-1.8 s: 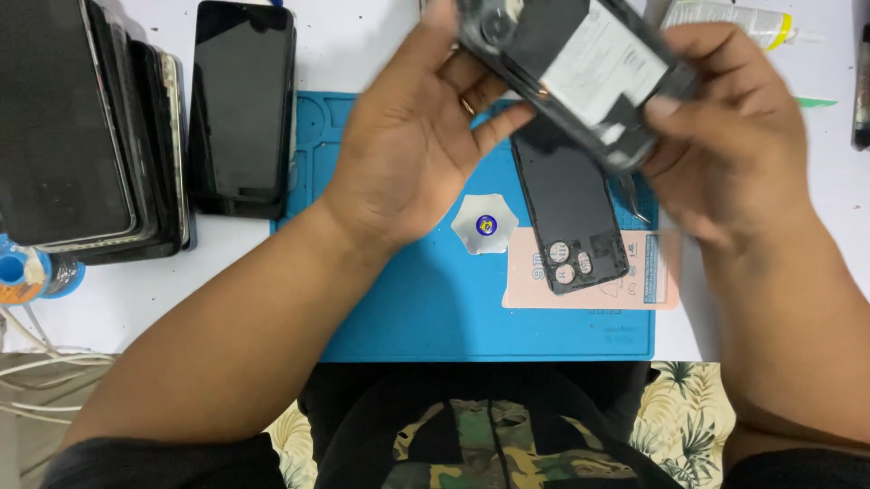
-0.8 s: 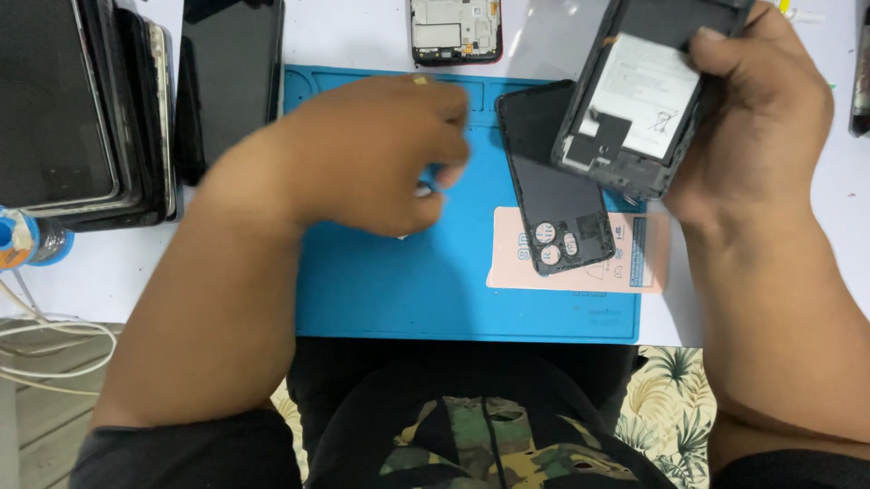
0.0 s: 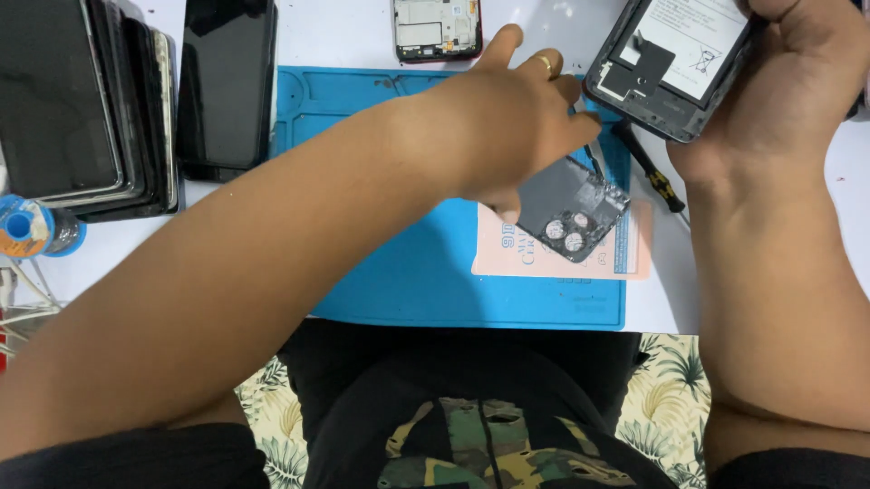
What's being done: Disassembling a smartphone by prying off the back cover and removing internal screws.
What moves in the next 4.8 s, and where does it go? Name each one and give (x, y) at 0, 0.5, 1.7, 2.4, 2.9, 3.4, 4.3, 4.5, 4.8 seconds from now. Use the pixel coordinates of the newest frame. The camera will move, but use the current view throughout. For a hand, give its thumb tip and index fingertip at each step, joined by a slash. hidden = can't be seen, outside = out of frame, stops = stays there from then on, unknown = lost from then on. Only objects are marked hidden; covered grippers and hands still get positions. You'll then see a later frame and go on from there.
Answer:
opened smartphone with white battery: (691, 24) (660, 41) (533, 196) stops
dark phone back cover: (560, 198) (457, 174) (448, 207) (445, 197) stops
black and yellow screwdriver: (650, 168) (650, 168) hidden (650, 171) (622, 53) (651, 59) (667, 52) (653, 55) (668, 74)
left hand: (501, 215)/(567, 133) (444, 142)/(424, 168) (463, 158)/(460, 102) (482, 131)/(499, 128) (512, 171)/(515, 137) (500, 115)/(496, 118) (481, 104)/(485, 105) (480, 110)/(492, 100) (491, 134)/(494, 133)
right hand: (736, 10)/(777, 35) (724, 20)/(744, 9) (579, 154)/(566, 85) (641, 134)/(669, 144) (658, 39)/outside (652, 43)/(628, 65) (643, 55)/(632, 71) (640, 75)/outside (701, 56)/(673, 51)

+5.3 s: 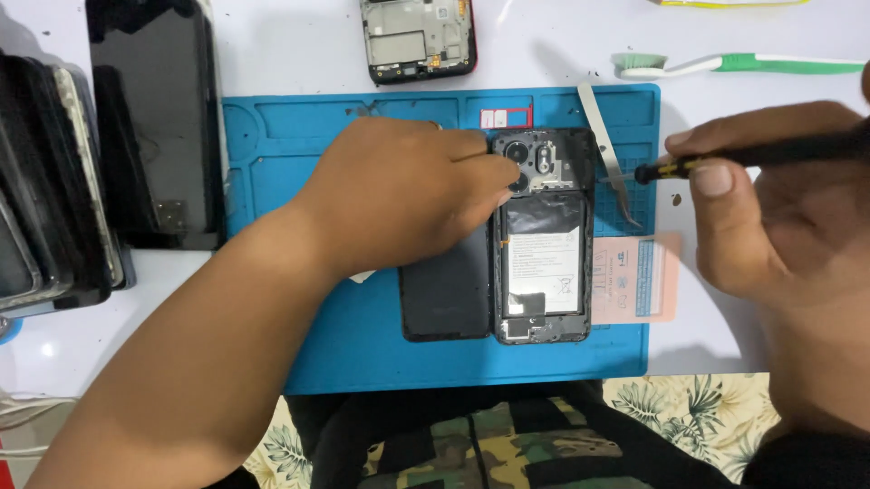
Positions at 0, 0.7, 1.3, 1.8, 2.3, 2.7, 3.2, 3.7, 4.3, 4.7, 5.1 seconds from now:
black and yellow screwdriver: (734, 159) (689, 186) (692, 186) (692, 192) (691, 192) (690, 189) (702, 172) (693, 184) (698, 174) (716, 164) (644, 174)
left hand: (497, 190)/(483, 197) (499, 204)/(497, 195) stops
right hand: (701, 159)/(679, 146) (660, 202)/(766, 121) (635, 242)/(717, 162) (648, 224)/(725, 168) (661, 208)/(731, 169) (658, 210)/(737, 169) (713, 178)/(788, 87) (655, 230)/(717, 113) (693, 204)/(794, 90) (708, 173)/(696, 138) (629, 201)/(646, 92)

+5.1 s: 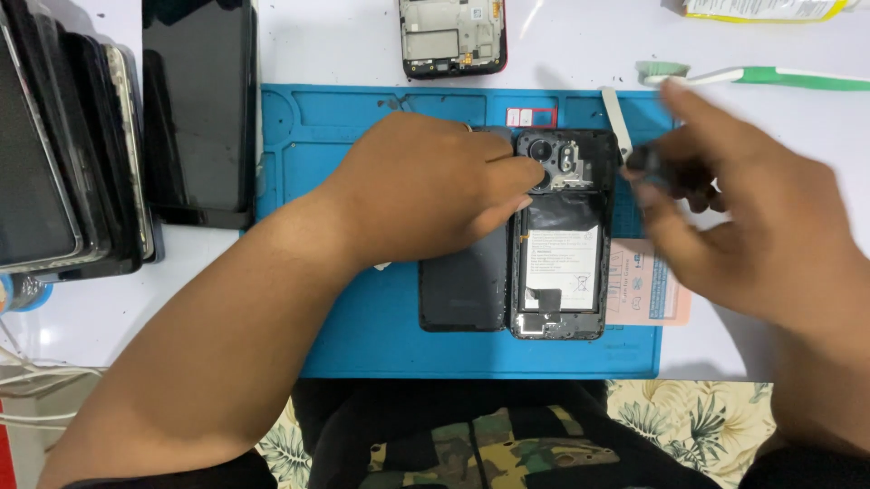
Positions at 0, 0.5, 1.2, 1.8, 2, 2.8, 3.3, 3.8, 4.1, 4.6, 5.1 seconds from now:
black and yellow screwdriver: (663, 171) (623, 213) (656, 343) (772, 234) (778, 234) (732, 175) (705, 140) (704, 147) (705, 147) (701, 144) (735, 137)
small silver metal bracket: hidden hidden (338, 177) (338, 177) (338, 177) (338, 177) (338, 177) (344, 176) (360, 190) (470, 205) (531, 154)
left hand: (519, 200)/(506, 192) (519, 198)/(496, 196) (576, 274)/(589, 276) (461, 196)/(418, 206) (447, 208)/(433, 224) (487, 164)/(490, 154) (380, 55)/(365, 74) (343, 177)/(337, 173) (351, 194)/(355, 190) (461, 205)/(469, 215) (516, 148)/(522, 129)
right hand: (647, 199)/(669, 92) (628, 192)/(592, 154) (664, 316)/(651, 299) (709, 210)/(723, 165) (723, 208)/(730, 165) unknown

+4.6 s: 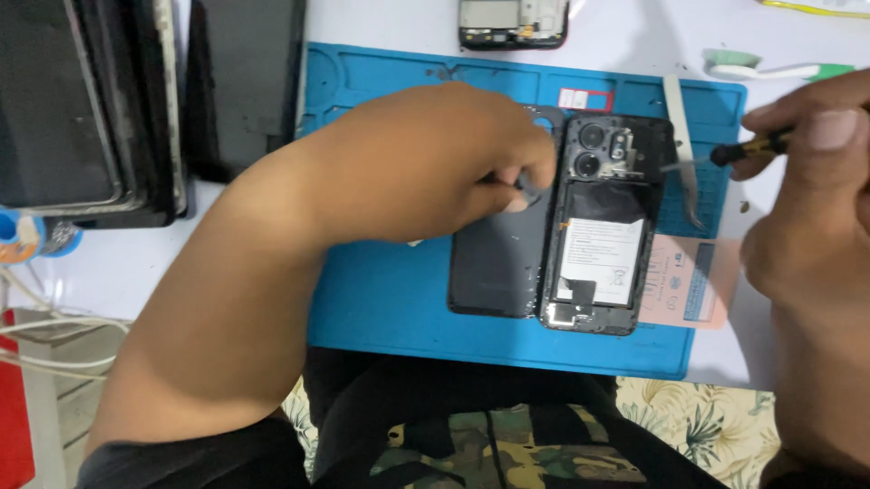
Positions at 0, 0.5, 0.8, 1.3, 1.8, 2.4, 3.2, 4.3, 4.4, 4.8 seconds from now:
black and yellow screwdriver: (775, 144) (818, 137) (802, 141) (744, 172) (755, 172) (756, 157) (744, 165) (744, 179) (752, 161) (819, 108)
small silver metal bracket: (526, 187) (604, 137) (599, 118) (589, 77) (591, 60) (595, 52) (598, 48) (595, 56) (599, 59) (611, 123)
left hand: (509, 188)/(516, 199) (579, 132)/(586, 112) (573, 123)/(587, 109) (573, 98)/(579, 70) (557, 54)/(564, 36) (568, 57)/(557, 51) (571, 75)/(559, 63) (570, 77)/(559, 65) (572, 81)/(560, 73) (585, 143)/(582, 144)
right hand: (836, 113)/(769, 118) (774, 118)/(738, 135) (744, 133)/(845, 58) (690, 196)/(770, 139) (730, 183)/(803, 129) (740, 183)/(855, 69) (716, 186)/(772, 116) (694, 199)/(789, 131) (717, 170)/(776, 124) outside/(851, 61)

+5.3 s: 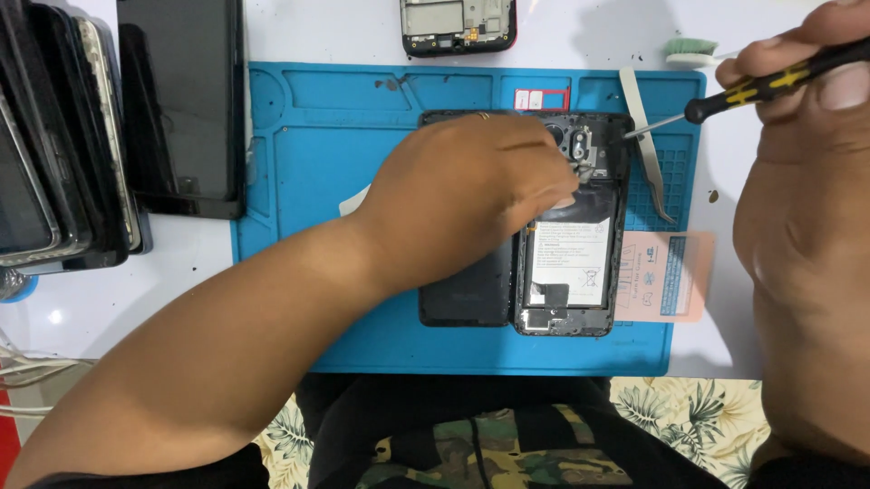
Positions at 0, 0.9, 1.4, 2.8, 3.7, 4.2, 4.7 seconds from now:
black and yellow screwdriver: (768, 87) (818, 33) (813, 41) (770, 93) (764, 101) (754, 105) (757, 90)
small silver metal bracket: (576, 168) (566, 80) (559, 85) stops
left hand: (561, 188)/(537, 206) (532, 82)/(527, 69) (531, 85)/(520, 77) (532, 87)/(524, 83) stops
right hand: (854, 77)/(814, 29) (831, 11)/outside (777, 43)/(809, 20) (740, 112)/outside (735, 99)/(738, 90) (715, 105)/(738, 87) (743, 108)/outside

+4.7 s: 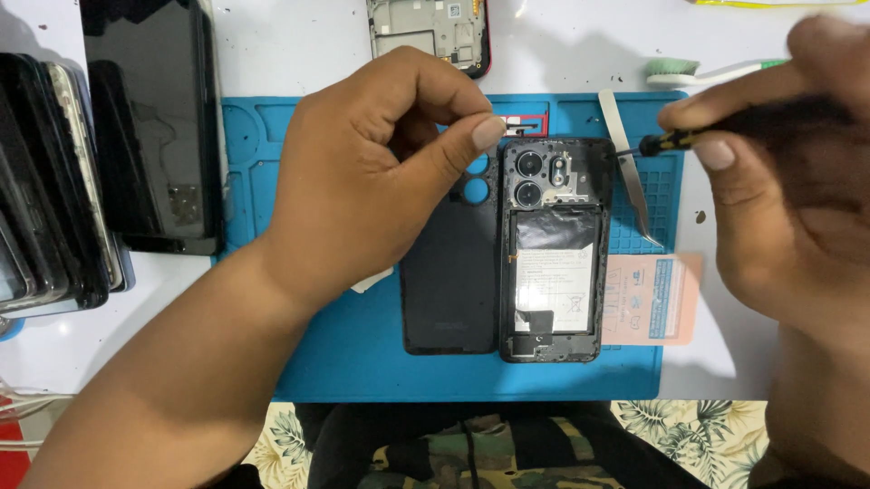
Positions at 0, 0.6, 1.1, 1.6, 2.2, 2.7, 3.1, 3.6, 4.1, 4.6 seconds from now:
black and yellow screwdriver: (727, 128) (722, 139) (716, 151) (741, 115) (738, 120) (741, 121) (741, 123) (732, 131) (743, 109) (787, 93)
small silver metal bracket: (517, 126) (514, 121) (516, 119) (515, 122) (516, 125) (517, 122) (517, 123) (517, 122) (517, 123) (545, 156)
left hand: (488, 134)/(481, 129) (483, 126)/(475, 123) (485, 130)/(475, 124) (485, 125)/(473, 129) (486, 134)/(478, 128) (488, 132)/(479, 126) (489, 130)/(476, 129) (487, 129)/(476, 127) (491, 136)/(484, 136) (531, 179)/(514, 199)
right hand: (716, 142)/(800, 37) (704, 173)/(752, 73) (726, 173)/(784, 87) (717, 132)/(795, 37) (694, 126)/(737, 77) (715, 140)/(744, 51) (720, 147)/(759, 44) (693, 135)/(754, 71) (742, 124)/(728, 67) (855, 76)/(799, 44)

